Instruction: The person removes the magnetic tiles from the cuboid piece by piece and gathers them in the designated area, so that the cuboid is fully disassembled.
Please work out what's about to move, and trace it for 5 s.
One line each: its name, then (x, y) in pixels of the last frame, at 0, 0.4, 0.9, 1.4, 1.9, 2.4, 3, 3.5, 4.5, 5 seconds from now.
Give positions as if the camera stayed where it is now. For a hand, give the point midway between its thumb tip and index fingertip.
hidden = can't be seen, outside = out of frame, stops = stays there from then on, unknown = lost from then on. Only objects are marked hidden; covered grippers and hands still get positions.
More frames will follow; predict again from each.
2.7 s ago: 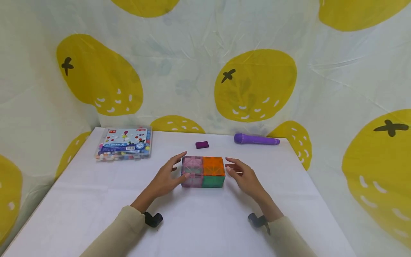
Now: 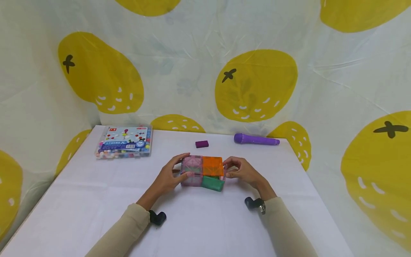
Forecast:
pink square magnetic tile: (224, 172) (228, 174) (233, 171) (240, 162) (233, 152) (231, 151) stops
orange square magnetic tile: (213, 166) (213, 166) (213, 166) (213, 166) (213, 166) (213, 166) (213, 166) (212, 166) (213, 164) (219, 159)
right hand: (227, 171) (234, 172) (245, 165) (252, 158) (245, 148) (243, 148) (236, 154) (223, 163) (225, 162) (231, 157)

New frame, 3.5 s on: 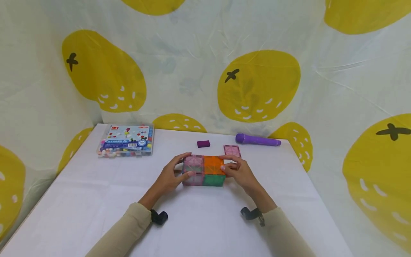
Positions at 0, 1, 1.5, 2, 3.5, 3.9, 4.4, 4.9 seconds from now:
orange square magnetic tile: (214, 166) (215, 163) (221, 159) (240, 152) (258, 153) stops
right hand: (225, 163) (226, 162) (233, 157) (252, 151) (268, 150) (244, 159) (222, 180) (221, 180)

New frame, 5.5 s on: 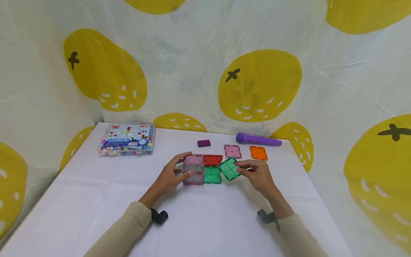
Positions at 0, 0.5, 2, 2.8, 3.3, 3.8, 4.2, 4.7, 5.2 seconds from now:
green square magnetic tile: (230, 169) (255, 158) (281, 154) stops
red square magnetic tile: (213, 160) (213, 160) (213, 160) (213, 160) (213, 160) (212, 160) (213, 160) (218, 155) (232, 163)
right hand: (240, 168) (267, 157) (295, 152) (260, 146) (228, 155) (215, 161) (219, 158) (227, 153) (244, 161)

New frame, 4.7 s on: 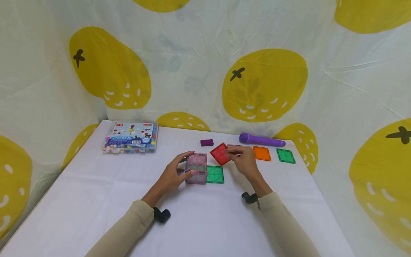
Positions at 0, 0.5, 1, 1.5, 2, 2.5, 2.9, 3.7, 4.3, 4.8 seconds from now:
red square magnetic tile: (221, 154) (236, 162) (240, 169) stops
green square magnetic tile: (215, 174) (215, 174) (215, 174) (215, 174) (215, 174) (215, 175) (215, 175) (252, 170) (265, 174) (265, 174)
right hand: (230, 153) (247, 161) (251, 168) (253, 171) (231, 176) (220, 178) (220, 179) (258, 174) (271, 177) (254, 169)

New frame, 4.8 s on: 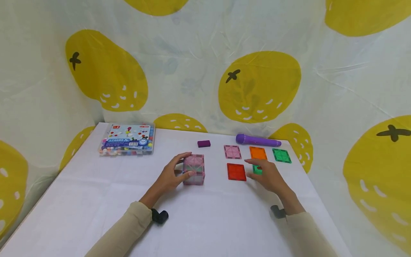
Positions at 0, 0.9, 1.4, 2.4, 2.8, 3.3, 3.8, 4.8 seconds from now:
pink square magnetic tile: (193, 163) (194, 164) (198, 159) (245, 160) (270, 165) (284, 171) (287, 174) (287, 174)
right hand: (250, 169) (202, 163) (207, 159) (256, 160) (281, 164) (297, 171) (301, 174) (211, 178)

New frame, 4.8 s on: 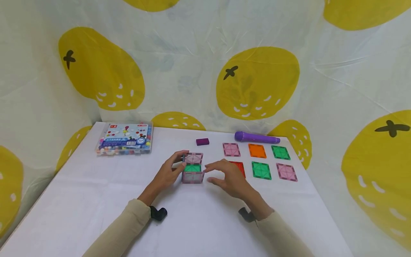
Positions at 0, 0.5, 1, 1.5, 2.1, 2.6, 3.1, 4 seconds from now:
pink square magnetic tile: (193, 178) (192, 178) (202, 175) (228, 184) (239, 193) stops
right hand: (210, 177) (198, 178) (211, 176) (239, 185) (250, 195) (246, 187) (211, 169) (200, 156)

